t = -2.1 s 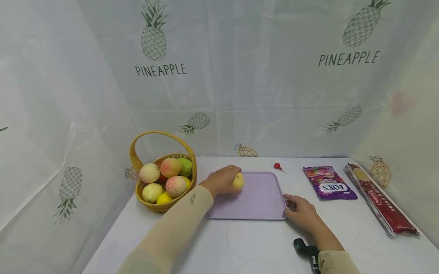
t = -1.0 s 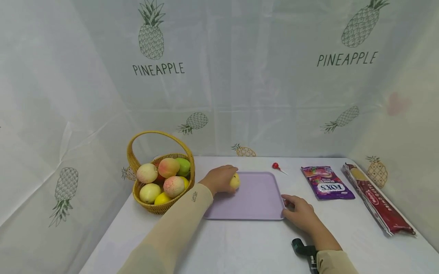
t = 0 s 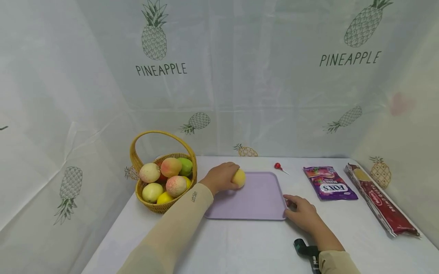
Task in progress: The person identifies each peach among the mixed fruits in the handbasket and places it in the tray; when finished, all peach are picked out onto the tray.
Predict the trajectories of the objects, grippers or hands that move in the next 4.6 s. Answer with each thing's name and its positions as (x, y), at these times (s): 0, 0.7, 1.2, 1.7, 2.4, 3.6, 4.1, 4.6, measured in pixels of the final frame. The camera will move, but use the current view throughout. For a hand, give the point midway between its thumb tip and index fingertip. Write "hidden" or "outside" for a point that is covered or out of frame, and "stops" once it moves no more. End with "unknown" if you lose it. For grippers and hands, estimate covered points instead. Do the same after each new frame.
left hand: (240, 179) (242, 178) (246, 177) (245, 176) (241, 176) (216, 178) (206, 179) (202, 178)

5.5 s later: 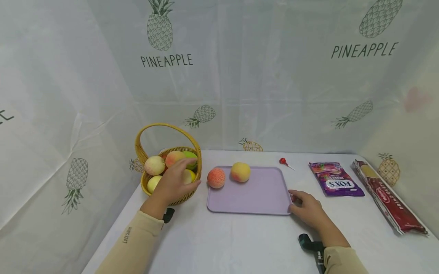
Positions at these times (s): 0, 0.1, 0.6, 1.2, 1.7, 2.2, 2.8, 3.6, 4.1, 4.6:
left hand: (198, 173) (197, 173) (192, 175) (189, 177) stops

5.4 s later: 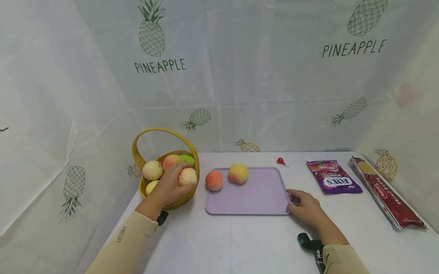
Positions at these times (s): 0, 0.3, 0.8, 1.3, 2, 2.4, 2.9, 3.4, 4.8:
pale pink and cream peach: (187, 177) (191, 177) (204, 176) (211, 175) (220, 177) (226, 177) (234, 176) (243, 176) (257, 180)
left hand: (193, 177) (197, 177) (210, 176) (217, 176) (228, 178) (233, 178) (242, 177) (251, 178) (265, 181)

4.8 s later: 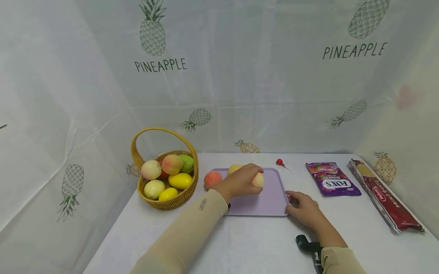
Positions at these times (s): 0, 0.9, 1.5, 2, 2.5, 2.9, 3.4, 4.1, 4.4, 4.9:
pale pink and cream peach: (257, 180) (260, 181) (263, 181) (263, 181) (264, 179) (263, 177) (260, 173) (256, 169) stops
left hand: (264, 182) (268, 182) (270, 184) (271, 185) (270, 181) (269, 179) (264, 175) (229, 167) (214, 168) (202, 167)

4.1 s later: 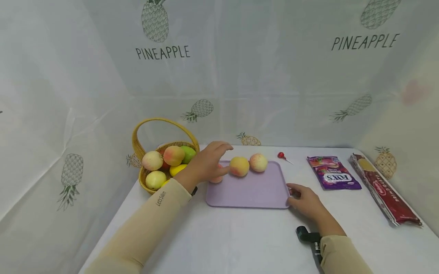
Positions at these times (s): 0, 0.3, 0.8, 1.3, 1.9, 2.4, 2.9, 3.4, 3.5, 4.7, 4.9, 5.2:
left hand: (233, 160) (218, 161) (205, 160) (198, 158) (184, 153) (179, 151) (179, 153) (180, 155) (179, 155) (176, 155) (176, 156) (175, 159)

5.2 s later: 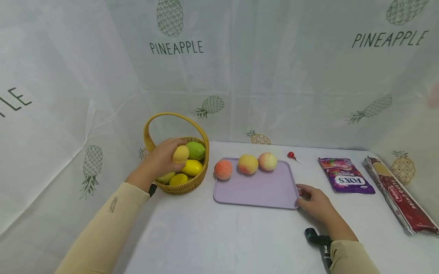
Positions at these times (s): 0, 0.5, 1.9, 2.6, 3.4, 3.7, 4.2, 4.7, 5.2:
yellow peach with pink top: (179, 155) (182, 160) (205, 172) (221, 177) (234, 181) (235, 183) (238, 186) (238, 186) (242, 180)
left hand: (185, 155) (188, 162) (211, 173) (229, 179) (240, 184) (241, 186) (244, 188) (243, 187) (238, 184)

